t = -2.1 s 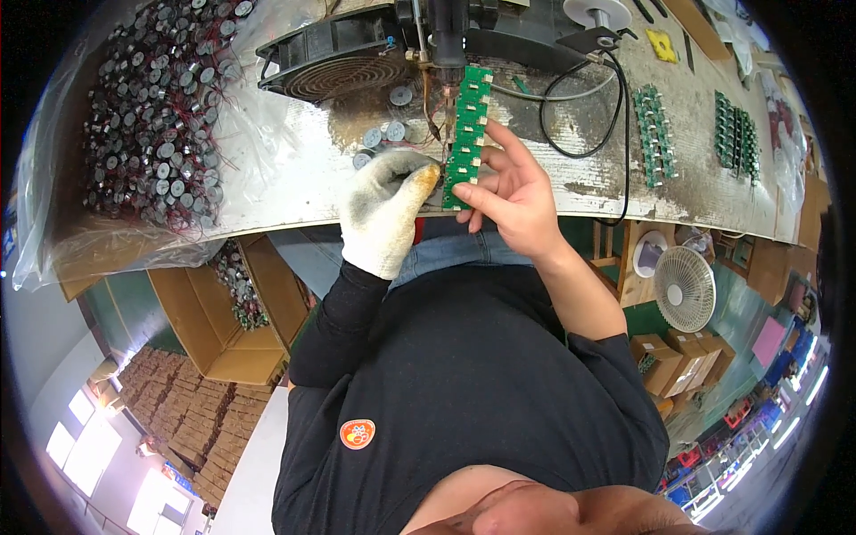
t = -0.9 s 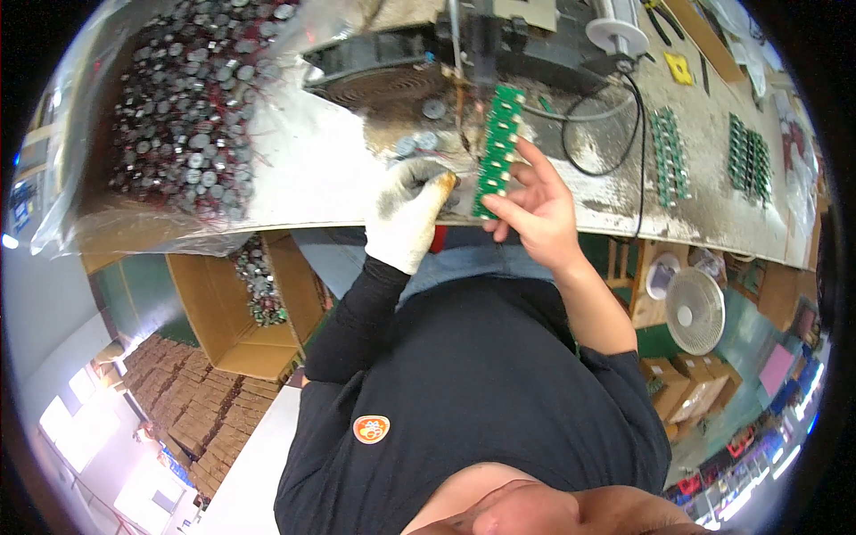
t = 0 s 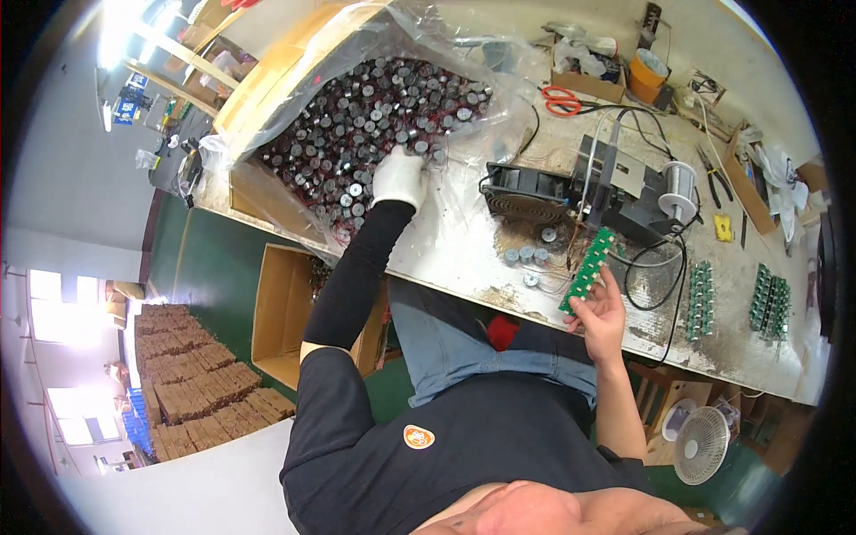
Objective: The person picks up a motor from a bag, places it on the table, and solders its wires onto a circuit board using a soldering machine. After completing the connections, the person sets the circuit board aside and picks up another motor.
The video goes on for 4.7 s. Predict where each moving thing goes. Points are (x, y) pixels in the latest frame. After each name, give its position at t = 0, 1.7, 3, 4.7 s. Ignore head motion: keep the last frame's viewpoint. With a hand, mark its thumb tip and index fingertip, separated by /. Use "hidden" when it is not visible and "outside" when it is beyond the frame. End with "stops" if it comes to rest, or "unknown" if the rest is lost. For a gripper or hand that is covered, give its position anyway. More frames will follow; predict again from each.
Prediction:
left hand: (423, 174)/(420, 166) (514, 278)/(513, 268) (540, 291)/(542, 290) (544, 288)/(550, 287)

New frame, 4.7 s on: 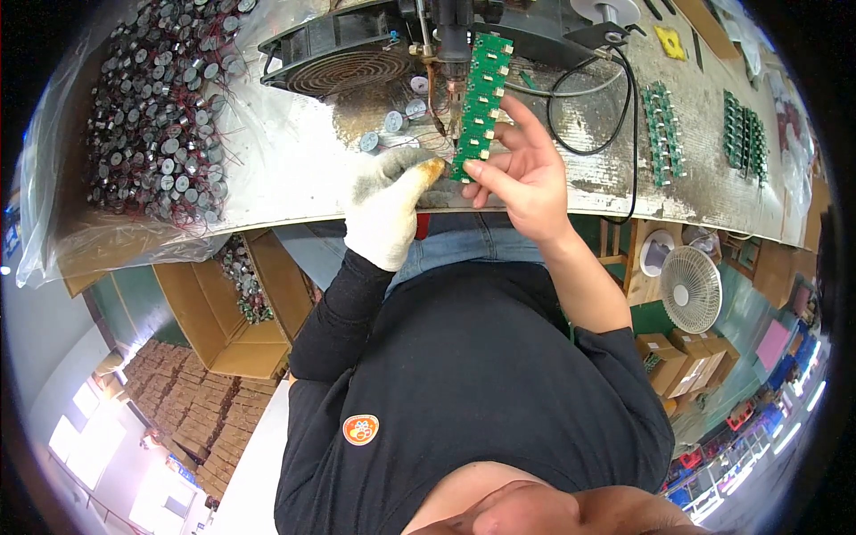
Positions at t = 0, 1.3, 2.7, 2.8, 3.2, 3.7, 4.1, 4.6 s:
small silver motor with wires: hidden (394, 139) (413, 142) stops
small silver motor with wires: hidden hidden hidden hidden (264, 179) (268, 186) (275, 198) hidden
left hand: (427, 167)/(438, 160) (435, 178)/(426, 161) (242, 94)/(235, 106) (255, 103)/(249, 112) (320, 190)/(297, 157) (293, 190)/(272, 172) (288, 199)/(271, 194) (303, 193)/(297, 187)

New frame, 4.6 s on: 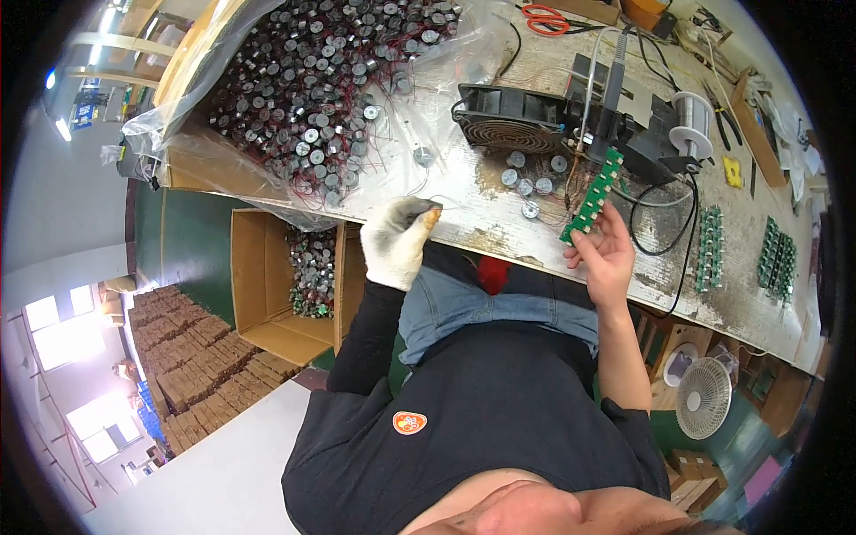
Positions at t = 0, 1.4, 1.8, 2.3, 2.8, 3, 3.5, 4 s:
left hand: (431, 213)/(426, 206) (541, 235)/(543, 236) (539, 232)/(544, 234) (545, 224)/(547, 227) (545, 228)/(548, 230) (543, 229)/(547, 231) (538, 224)/(544, 226) (538, 223)/(543, 226)

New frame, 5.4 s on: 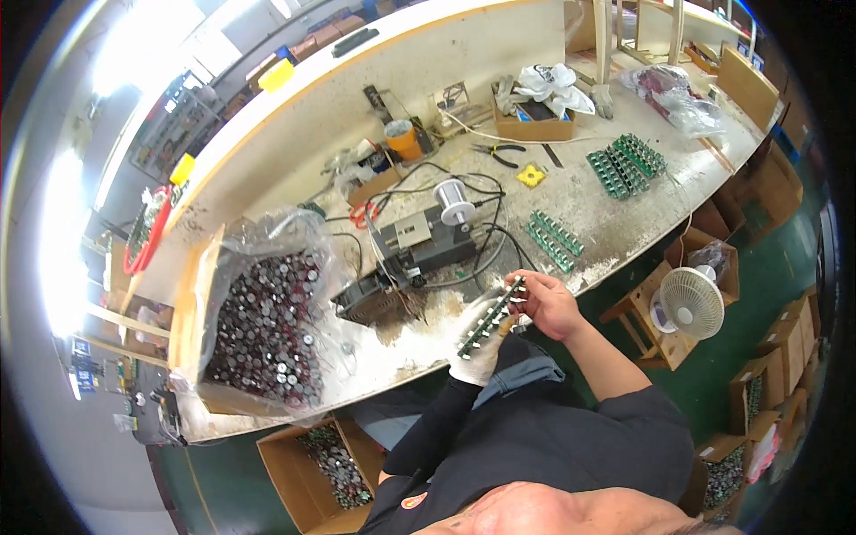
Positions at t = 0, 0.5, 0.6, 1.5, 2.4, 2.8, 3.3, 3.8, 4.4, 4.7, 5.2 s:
green circuit board strip: (491, 318) (475, 278) (472, 271) (483, 260) (510, 235) (511, 241) (507, 244) (511, 241) (390, 394) (311, 451) hidden
left hand: (511, 320)/(500, 302) (500, 275)/(496, 268) (496, 269)/(496, 263) (497, 261)/(495, 254) (511, 245)/(505, 240) (514, 251)/(505, 246) (509, 254)/(501, 251) (527, 264)/(496, 245) (403, 389)/(407, 386) (319, 447)/(315, 446) (324, 416)/(311, 419)
right hand: (525, 280)/(510, 281) (516, 249)/(513, 256) (510, 245)/(506, 252) (513, 239)/(502, 246) (523, 222)/(506, 230) (526, 228)/(514, 232) (523, 229)/(512, 230) (522, 237)/(513, 236) (500, 303)/(492, 299) (441, 390)/(417, 355) (449, 484)/(487, 482)

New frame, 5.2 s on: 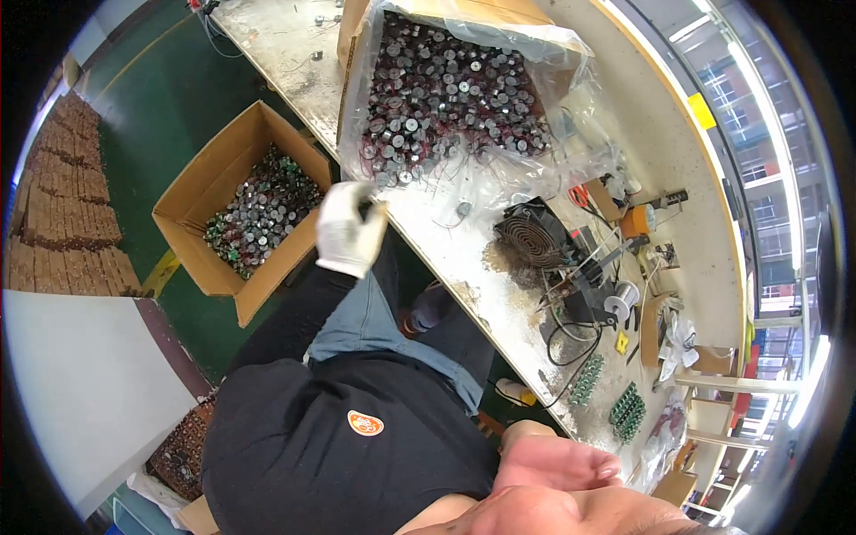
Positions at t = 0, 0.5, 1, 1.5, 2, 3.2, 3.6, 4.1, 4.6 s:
green circuit board strip: (588, 380) (588, 380) (588, 380) (588, 380) (588, 380) (588, 380) (590, 373) (539, 335) (545, 333)
small silver motor with wires: (463, 210) (468, 208) (472, 207) (446, 230) (445, 232) hidden hidden hidden hidden
left hand: (381, 207)/(371, 190) (461, 216)/(466, 207) (462, 222)/(463, 211) (461, 220)/(467, 231) (458, 223)/(461, 227) (463, 244)/(462, 242) (474, 271)/(469, 272) (484, 283)/(478, 283) (502, 294)/(496, 294)
right hand: (590, 499)/(618, 516) (546, 517)/outside (540, 519)/(577, 526) (538, 528)/(569, 522) (528, 533)/(567, 534) (583, 384)/(594, 384) (586, 381)/(592, 377) (546, 349)/(564, 344) (544, 334)/(552, 332)

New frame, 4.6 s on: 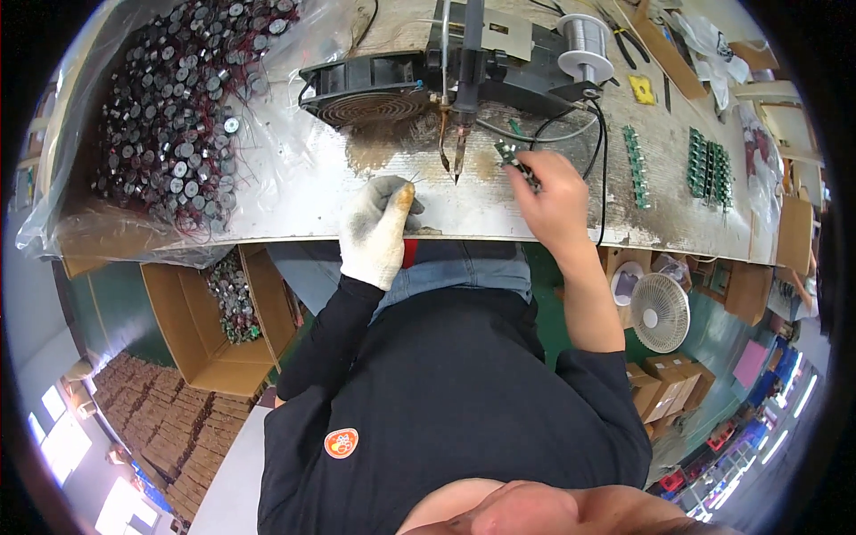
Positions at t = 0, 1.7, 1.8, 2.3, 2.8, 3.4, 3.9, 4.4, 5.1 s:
green circuit board strip: (518, 165) (459, 228) (458, 229) (458, 224) (457, 228) (459, 229) (460, 231) (479, 212) (470, 203)
small silver motor with wires: hidden hidden hidden hidden hidden hidden hidden (386, 189) (399, 151)
left hand: (406, 188)/(408, 186) (432, 194)/(431, 191) (433, 196)/(431, 192) (434, 189)/(435, 188) (432, 192)/(434, 192) (435, 195)/(435, 190) (438, 195)/(438, 193) (402, 189)/(387, 169) (245, 151)/(245, 144)
right hand: (515, 170)/(522, 160) (465, 214)/(464, 202) (464, 215)/(464, 204) (466, 209)/(466, 196) (463, 213)/(463, 203) (466, 214)/(464, 200) (466, 216)/(465, 204) (482, 205)/(486, 176) (473, 205)/(481, 170)

